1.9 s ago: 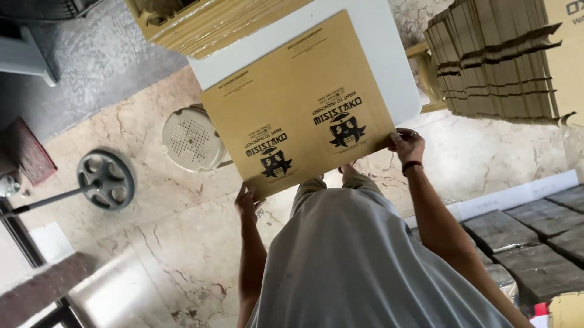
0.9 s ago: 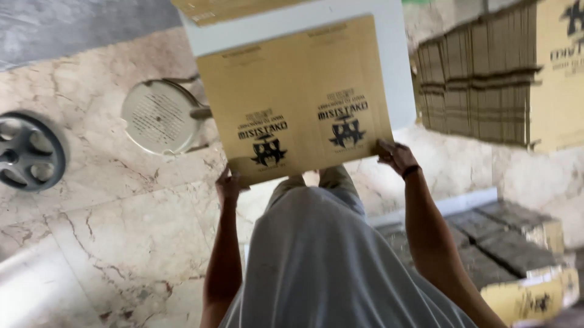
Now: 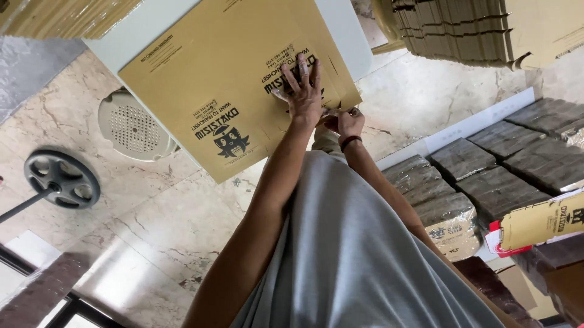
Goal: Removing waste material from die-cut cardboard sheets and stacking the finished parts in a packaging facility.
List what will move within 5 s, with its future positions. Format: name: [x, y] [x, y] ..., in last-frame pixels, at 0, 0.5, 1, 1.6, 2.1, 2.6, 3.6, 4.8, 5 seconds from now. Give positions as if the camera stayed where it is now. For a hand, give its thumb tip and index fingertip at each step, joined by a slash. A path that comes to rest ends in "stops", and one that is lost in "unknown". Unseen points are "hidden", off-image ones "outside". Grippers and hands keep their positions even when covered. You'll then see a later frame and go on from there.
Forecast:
printed brown die-cut cardboard sheets: [245, 77] [245, 79] [245, 79] [247, 73] [246, 72] [247, 69] [233, 69] stops
left hand: [310, 102]/[315, 61] [334, 97]/[306, 50] [341, 99]/[304, 51] [334, 102]/[311, 52] [325, 99]/[314, 50] [326, 103]/[316, 51] [301, 67]/[297, 26] [288, 57]/[278, 3] [285, 57]/[277, 2]
right hand: [335, 115]/[336, 109] [335, 104]/[335, 116] [334, 104]/[335, 114] [335, 102]/[336, 112] [336, 100]/[335, 112] [335, 103]/[336, 113] [316, 41]/[317, 51] [318, 33]/[318, 57] [318, 29]/[319, 56]

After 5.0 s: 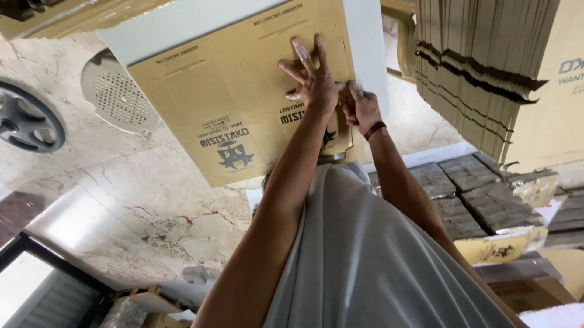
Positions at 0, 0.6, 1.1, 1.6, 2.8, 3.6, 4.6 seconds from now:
printed brown die-cut cardboard sheets: [252, 91] [251, 92] [250, 93] [243, 94] [263, 105] [255, 116] [248, 123]
left hand: [310, 90]/[316, 36] [310, 87]/[318, 37] [322, 77]/[337, 48] [317, 96]/[339, 58] [215, 180]/[215, 187] [265, 164]/[253, 125] [239, 156]/[220, 124]
right hand: [350, 79]/[344, 105] [346, 67]/[351, 83] [338, 63]/[357, 83] [338, 64]/[363, 85] [263, 172]/[270, 174] [255, 179]/[261, 182] [217, 186]/[216, 190]

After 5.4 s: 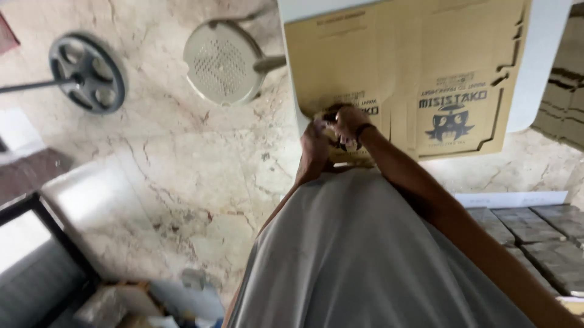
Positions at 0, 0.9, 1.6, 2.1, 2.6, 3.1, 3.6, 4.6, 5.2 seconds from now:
printed brown die-cut cardboard sheets: [404, 80] [386, 68] [382, 68] [385, 79] [390, 84] [386, 80] [380, 90] [399, 81] [400, 79]
left hand: [322, 123]/[326, 126] [300, 105]/[315, 120] [293, 103]/[307, 118] [292, 99]/[310, 110] [306, 98]/[321, 109] [312, 136]/[318, 133] [318, 144]/[325, 162] [367, 96]/[358, 51] [360, 96]/[359, 52]
right hand: [330, 125]/[339, 135] [310, 107]/[327, 123] [301, 92]/[317, 118] [302, 102]/[311, 109] [306, 83]/[309, 80] [398, 124]/[403, 127] [392, 122]/[408, 129] [396, 115]/[381, 128] [392, 100]/[386, 121]

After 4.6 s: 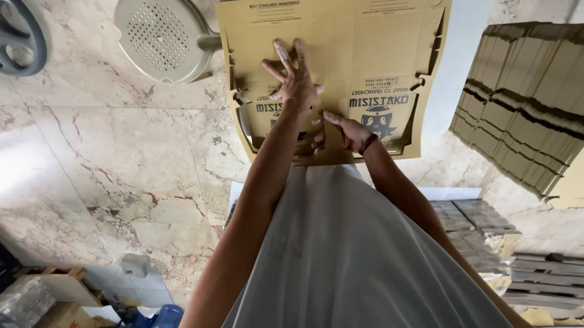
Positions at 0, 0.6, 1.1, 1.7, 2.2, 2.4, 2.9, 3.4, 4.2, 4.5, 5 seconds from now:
left hand: [306, 91]/[297, 43] [298, 89]/[297, 45] [301, 94]/[295, 46] [298, 88]/[293, 38] [310, 103]/[304, 115] [330, 94]/[325, 104] [336, 88]/[345, 103] [334, 82]/[338, 92] [325, 78]/[336, 91] [346, 69]/[353, 98] [316, 81]/[302, 91]
right hand: [326, 113]/[313, 124] [323, 98]/[316, 118] [329, 99]/[319, 110] [336, 103]/[324, 121] [320, 115]/[329, 118] [339, 120]/[346, 130] [344, 93]/[355, 110] [344, 72]/[349, 90] [334, 73]/[340, 90] [323, 68]/[330, 68] [387, 98]/[379, 129]

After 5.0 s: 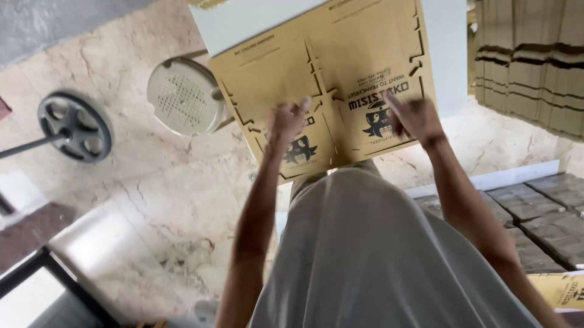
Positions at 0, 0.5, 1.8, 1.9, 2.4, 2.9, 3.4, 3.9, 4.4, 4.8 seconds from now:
printed brown die-cut cardboard sheets: [327, 91] [322, 101] [321, 99] [321, 96] [314, 93] [323, 88] [320, 90] [316, 93] [316, 95] [320, 93]
left hand: [308, 97]/[299, 110] [242, 94]/[229, 73] [285, 178]/[265, 179] [249, 173]/[226, 182] [260, 170]/[247, 162] [416, 120]/[391, 82] [414, 122]/[389, 83] [404, 125]/[386, 83] [393, 131]/[390, 84] [404, 129]/[397, 87]
right hand: [381, 92]/[384, 124] [325, 168]/[328, 171] [400, 148]/[402, 142] [403, 147]/[404, 142] [415, 136]/[416, 129] [417, 134]/[417, 132] [416, 134]/[416, 133] [417, 136]/[418, 139] [409, 135]/[414, 129] [418, 140]/[420, 131]

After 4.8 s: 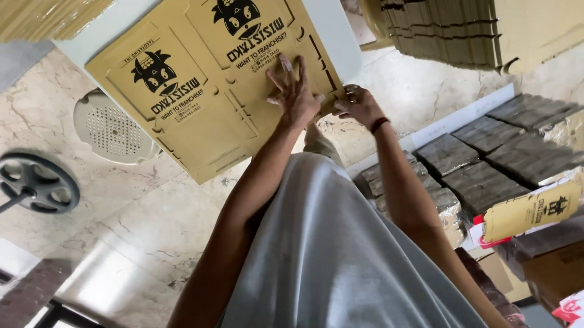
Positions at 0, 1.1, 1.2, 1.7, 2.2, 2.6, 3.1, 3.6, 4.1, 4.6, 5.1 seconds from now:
printed brown die-cut cardboard sheets: [223, 81] [225, 79] [228, 84] [225, 84] [225, 92] [227, 88] [226, 93] [231, 96] [230, 92] [233, 86] [237, 86]
left hand: [322, 95]/[297, 53] [308, 100]/[304, 57] [320, 107]/[301, 56] [276, 113]/[306, 97] [265, 111]/[304, 110] [262, 110]/[302, 105] [255, 109]/[298, 102] [266, 115]/[301, 99] [278, 112]/[304, 96] [268, 104]/[306, 92] [276, 111]/[301, 93]
right hand: [337, 102]/[339, 91] [325, 103]/[343, 124] [325, 100]/[339, 120] [297, 121]/[296, 132] [284, 126]/[284, 143] [267, 144]/[264, 145] [263, 136]/[261, 145] [274, 130]/[275, 145] [273, 130]/[270, 134] [275, 131]/[275, 148] [289, 123]/[289, 131]

